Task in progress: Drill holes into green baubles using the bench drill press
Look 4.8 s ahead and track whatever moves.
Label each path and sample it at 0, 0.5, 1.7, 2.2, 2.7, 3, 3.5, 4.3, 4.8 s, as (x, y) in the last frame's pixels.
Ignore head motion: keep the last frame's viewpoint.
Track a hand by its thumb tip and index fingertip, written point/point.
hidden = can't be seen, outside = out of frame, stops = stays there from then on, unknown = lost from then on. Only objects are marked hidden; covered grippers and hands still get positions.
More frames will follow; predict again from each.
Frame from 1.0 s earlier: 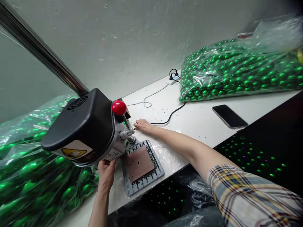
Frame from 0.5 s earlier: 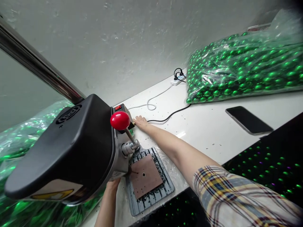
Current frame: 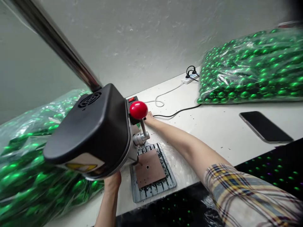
drill press lever with red knob: (138, 110) (147, 105) (144, 106) (146, 145) (161, 185) (163, 191) (156, 182) (140, 130) (141, 127)
shiny green bauble: hidden (129, 175) (147, 168) (147, 169) (148, 168) (148, 169) (147, 168) hidden hidden
left hand: (121, 156)/(113, 150) (123, 177)/(126, 167) (153, 174)/(143, 161) (153, 174)/(143, 162) (154, 175)/(143, 162) (153, 174)/(143, 162) (153, 174)/(143, 162) (119, 146)/(121, 142) (117, 169)/(115, 158)
right hand: (139, 119)/(140, 115) (151, 95)/(144, 102) (111, 86)/(133, 109) (102, 129)/(148, 159) (142, 189)/(179, 192) (148, 191)/(181, 206) (135, 181)/(168, 196) (103, 115)/(138, 136) (98, 113)/(140, 132)

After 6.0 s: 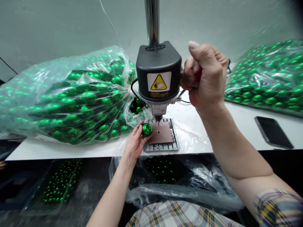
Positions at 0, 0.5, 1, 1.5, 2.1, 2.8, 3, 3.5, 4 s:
drill press lever with red knob: (196, 73) (196, 71) (196, 71) (196, 71) (199, 101) (192, 123) (194, 116) (198, 102) (209, 81)
shiny green bauble: (147, 130) (157, 126) (158, 126) (161, 128) (160, 129) (160, 125) stops
left hand: (143, 125)/(143, 122) (160, 130)/(154, 120) (159, 131)/(153, 121) (163, 133)/(158, 125) (164, 134)/(157, 125) (161, 132)/(156, 126) (151, 134)/(149, 131) (146, 141)/(143, 142) unknown
right hand: (192, 40)/(198, 70) (191, 37)/(199, 70) (192, 37)/(200, 71) (192, 36)/(199, 71) (193, 86)/(199, 114) (178, 124)/(201, 135) (181, 114)/(202, 127) (188, 93)/(203, 114) (213, 54)/(199, 96)

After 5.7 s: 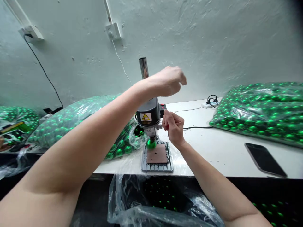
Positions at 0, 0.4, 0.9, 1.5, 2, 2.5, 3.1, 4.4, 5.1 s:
drill press lever with red knob: (169, 122) (169, 122) (168, 122) (168, 123) (168, 122) (168, 123) (167, 117) (168, 109) (168, 109)
shiny green bauble: (151, 143) (151, 143) (151, 143) (151, 143) (154, 145) (154, 145) (139, 152) (142, 161) (151, 164)
right hand: (165, 112)/(168, 127) (165, 111)/(167, 127) (165, 111)/(168, 127) (165, 112)/(168, 127) (165, 112)/(168, 127) (165, 113)/(168, 128) (162, 108)/(166, 120) (150, 168)/(151, 155) (161, 176)/(163, 163)

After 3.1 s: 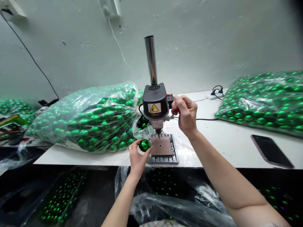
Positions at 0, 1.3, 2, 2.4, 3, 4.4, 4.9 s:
drill press lever with red knob: (179, 107) (178, 98) stops
shiny green bauble: (144, 145) (145, 155) (157, 157) (157, 159) (158, 159) hidden hidden
left hand: (150, 148)/(143, 141) (155, 158)/(150, 148) (163, 161)/(158, 148) (159, 155)/(160, 150) (157, 154)/(160, 150) (148, 125)/(148, 123) (140, 129)/(143, 125)
right hand: (174, 97)/(177, 111) (159, 161)/(160, 149) (169, 169)/(172, 156) (168, 169)/(169, 158) (170, 167)/(171, 157) (200, 160)/(203, 158) (193, 122)/(193, 121)

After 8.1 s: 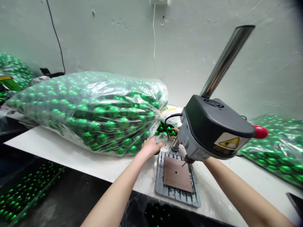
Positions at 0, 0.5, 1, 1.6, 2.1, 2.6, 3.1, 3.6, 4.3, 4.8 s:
shiny green bauble: hidden hidden (145, 159) (155, 172) (161, 177) (160, 179) (133, 172) (139, 176) (152, 180) (161, 175)
shiny green bauble: hidden hidden hidden (190, 151) (194, 143) (193, 144) (156, 172) (145, 159) stops
left hand: (162, 144)/(157, 139) (152, 154)/(147, 149) (151, 156)/(149, 147) (152, 166)/(153, 162) (157, 171)/(161, 167) (156, 176)/(155, 168) (129, 169)/(131, 165) (135, 174)/(135, 165) (151, 177)/(153, 169) (157, 170)/(161, 165)

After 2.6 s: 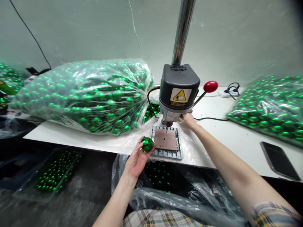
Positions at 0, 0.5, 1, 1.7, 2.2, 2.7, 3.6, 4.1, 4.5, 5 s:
shiny green bauble: (147, 144) (125, 143) (129, 144) (141, 146) (148, 141) (149, 140) (150, 139) (150, 141) (155, 145) (155, 132)
shiny green bauble: (181, 117) (143, 140) (135, 133) stops
left hand: (143, 142)/(143, 137) (121, 140)/(124, 138) (125, 143)/(126, 137) (139, 143)/(141, 138) (144, 138)/(148, 135) (144, 136)/(148, 135) (145, 137)/(149, 134) (150, 141)/(150, 136) (160, 152)/(150, 138) (155, 130)/(153, 128)
right hand: (177, 114)/(179, 112) (142, 147)/(138, 142) (149, 143)/(144, 140) (195, 83)/(188, 80) (199, 87)/(187, 83) (215, 69)/(205, 82) (206, 62)/(206, 83) (207, 64)/(207, 85) (208, 64)/(208, 86) (219, 55)/(209, 87)

